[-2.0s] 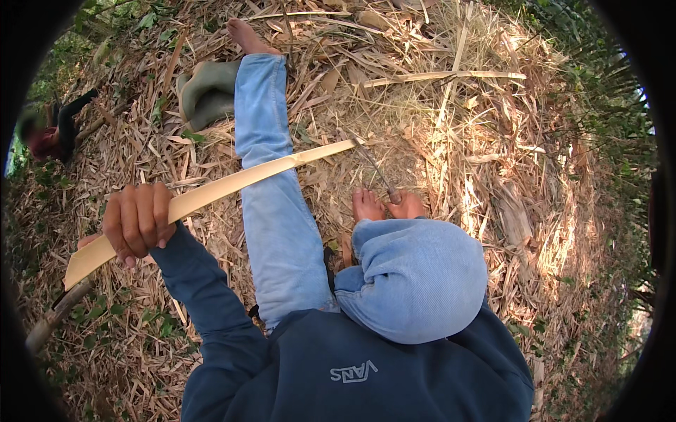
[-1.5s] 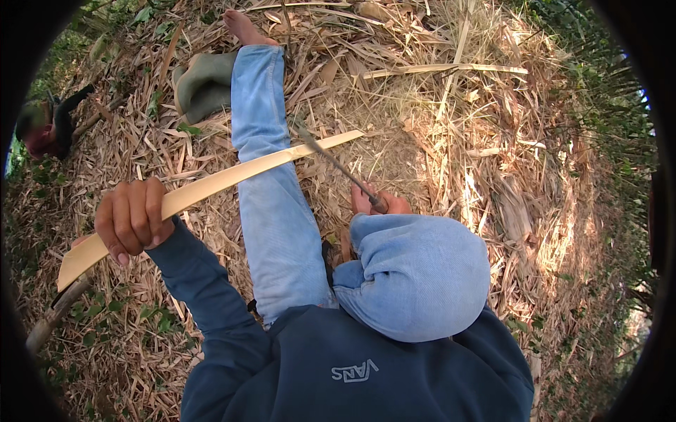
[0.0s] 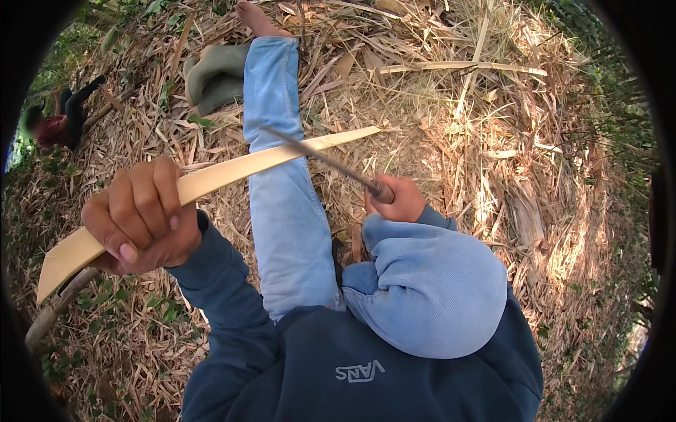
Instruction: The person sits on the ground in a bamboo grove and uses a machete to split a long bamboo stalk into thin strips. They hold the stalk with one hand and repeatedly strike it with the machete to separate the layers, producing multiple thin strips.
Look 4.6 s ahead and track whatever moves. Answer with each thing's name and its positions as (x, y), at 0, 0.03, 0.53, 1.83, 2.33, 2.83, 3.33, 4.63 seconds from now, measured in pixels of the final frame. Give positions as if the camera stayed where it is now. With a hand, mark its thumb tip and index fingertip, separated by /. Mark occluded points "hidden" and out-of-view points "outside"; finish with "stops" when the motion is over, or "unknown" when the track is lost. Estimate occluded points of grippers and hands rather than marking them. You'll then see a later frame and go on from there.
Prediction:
long flat bamboo strip: (227, 172) (226, 172) (247, 179) (266, 186) (264, 176) (243, 154) (231, 145) (235, 139)
machete with wooden handle: (333, 164) (336, 158) (322, 173) (370, 160) (382, 158) (389, 166) (337, 168) (352, 158)
left hand: (80, 259)/(124, 256) (83, 260)/(125, 257) (120, 287)/(139, 278) (161, 303)/(159, 301) (112, 279)/(138, 273) (63, 234)/(100, 204) (58, 225)/(91, 178) (76, 200)/(94, 178)
right hand: (369, 199)/(375, 194) (372, 199)/(378, 193) (374, 204)/(380, 196) (387, 196)/(392, 191) (407, 195)/(413, 194) (395, 197)/(400, 196) (374, 200)/(375, 193) (378, 202)/(380, 187)

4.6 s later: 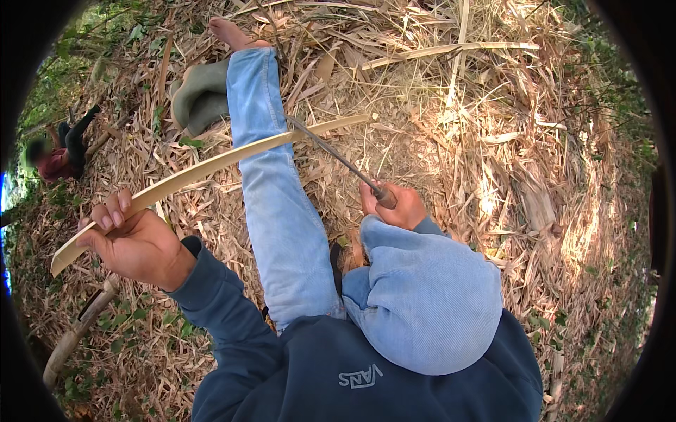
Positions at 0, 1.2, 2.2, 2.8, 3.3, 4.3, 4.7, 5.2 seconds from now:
long flat bamboo strip: (211, 165) (199, 180) (206, 172) (190, 170) (187, 204) (188, 216) (182, 209) (201, 149)
machete with wooden handle: (343, 160) (369, 155) (395, 150) (378, 143) (387, 153) (378, 161) (381, 165) (411, 155)
left hand: (78, 243)/(90, 222) (80, 261)/(99, 242) (67, 255)/(80, 236) (46, 235)/(64, 226) (31, 290)/(67, 312) (34, 303)/(75, 319) unknown
right hand: (374, 203)/(375, 187) (390, 195)/(391, 185) (410, 185)/(417, 185) (396, 189)/(402, 186) (409, 190)/(416, 191) (406, 189)/(414, 188) (410, 195)/(420, 196) (409, 181)/(424, 160)

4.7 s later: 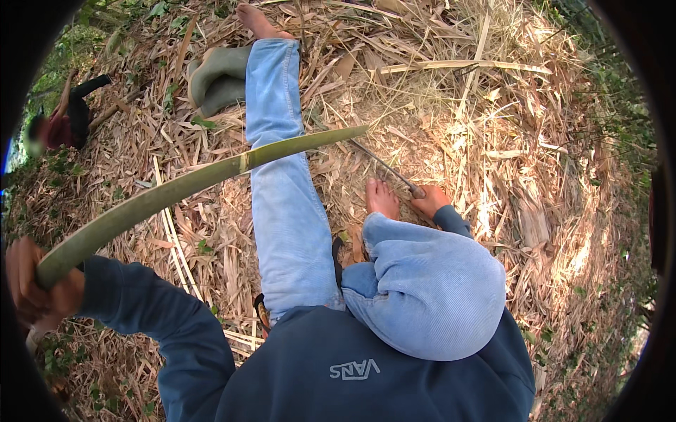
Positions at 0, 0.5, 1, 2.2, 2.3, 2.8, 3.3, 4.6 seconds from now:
long flat bamboo strip: (195, 180) (226, 122) (376, 107) (365, 109) (360, 108) (344, 111) (345, 132) (330, 185)
machete with wooden handle: (388, 168) (419, 161) (426, 166) (426, 166) (414, 155) (424, 165) (354, 199) (382, 145)
right hand: (413, 199)/(422, 201) (415, 185)/(431, 167) (396, 175)/(392, 185) (382, 168)/(383, 172) (413, 168)/(417, 164) (433, 197)/(446, 194) (394, 213)/(409, 209) (411, 184)/(418, 180)

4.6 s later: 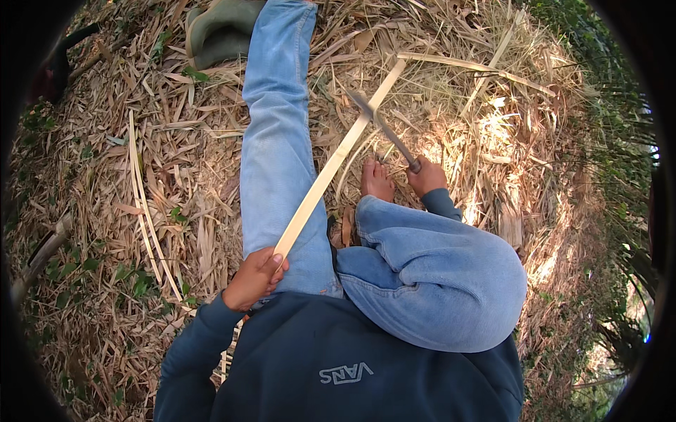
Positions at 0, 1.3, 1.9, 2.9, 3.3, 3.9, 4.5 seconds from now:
long flat bamboo strip: (335, 161) (329, 170) (329, 171) (317, 170) (319, 165) (321, 163) (324, 161)
machete with wooden handle: (386, 129) (344, 189) (360, 169) (409, 108) (348, 181) (369, 133) (375, 133)
left hand: (282, 254)/(286, 267) (253, 267)/(254, 275) (254, 266)/(253, 273) (237, 270)/(235, 275) (239, 266)/(243, 245) (244, 270)/(246, 253) (236, 270)/(244, 241)
right hand: (407, 172)/(414, 170) (388, 196)/(395, 194) (398, 185)/(405, 184) (416, 145)/(423, 150) (384, 203)/(389, 198) (398, 165)/(404, 163) (397, 171)/(403, 168)

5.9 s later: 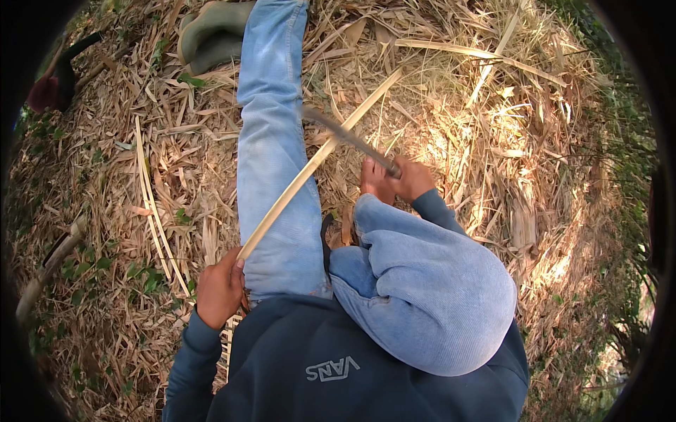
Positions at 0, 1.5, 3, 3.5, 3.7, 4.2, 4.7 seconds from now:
long flat bamboo strip: (317, 160) (323, 161) (303, 166) (318, 163) (319, 164) (313, 165) (318, 169)
machete with wooden handle: (356, 142) (346, 179) (409, 104) (367, 154) (386, 127) (413, 106) (340, 193)
left hand: (238, 263)/(242, 252) (247, 261)/(253, 270) (221, 267)/(224, 278) (237, 265)/(240, 281) (237, 265)/(241, 281) (233, 262)/(236, 279) (251, 271)/(252, 283)
right hand: (392, 168)/(399, 166) (385, 191)/(393, 186) (421, 140)/(428, 140) (395, 189)/(403, 186) (409, 167)/(415, 164) (428, 137)/(434, 135) (387, 200)/(395, 196)

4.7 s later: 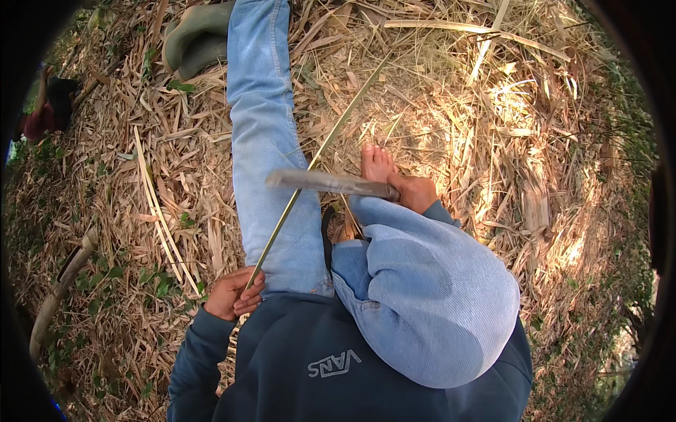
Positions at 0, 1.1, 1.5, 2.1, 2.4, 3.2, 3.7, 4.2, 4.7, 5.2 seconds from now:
long flat bamboo strip: (314, 162) (314, 161) (318, 158) (314, 156) (310, 157) (311, 160) (300, 169) (309, 161) stops
machete with wooden handle: (340, 185) (415, 81) (380, 127) (411, 90) (413, 85) (416, 86) (407, 90) (406, 110) (351, 158) (398, 98)
left hand: (253, 271)/(254, 283) (247, 263)/(252, 278) (251, 263)/(255, 278) (244, 261)/(246, 279) (237, 265)/(238, 281) (236, 266)/(234, 280) (254, 260)/(249, 253) (260, 248)/(264, 242) (243, 250)/(244, 236) (245, 255)/(245, 239)
right hand: (390, 189)/(398, 184) (430, 118)/(437, 121) (412, 163)/(417, 157) (431, 120)/(439, 119) (430, 122)/(437, 121) (425, 126)/(432, 124) (420, 132)/(429, 129) (404, 145)/(416, 139) (393, 178)/(399, 171) (411, 141)/(419, 138)

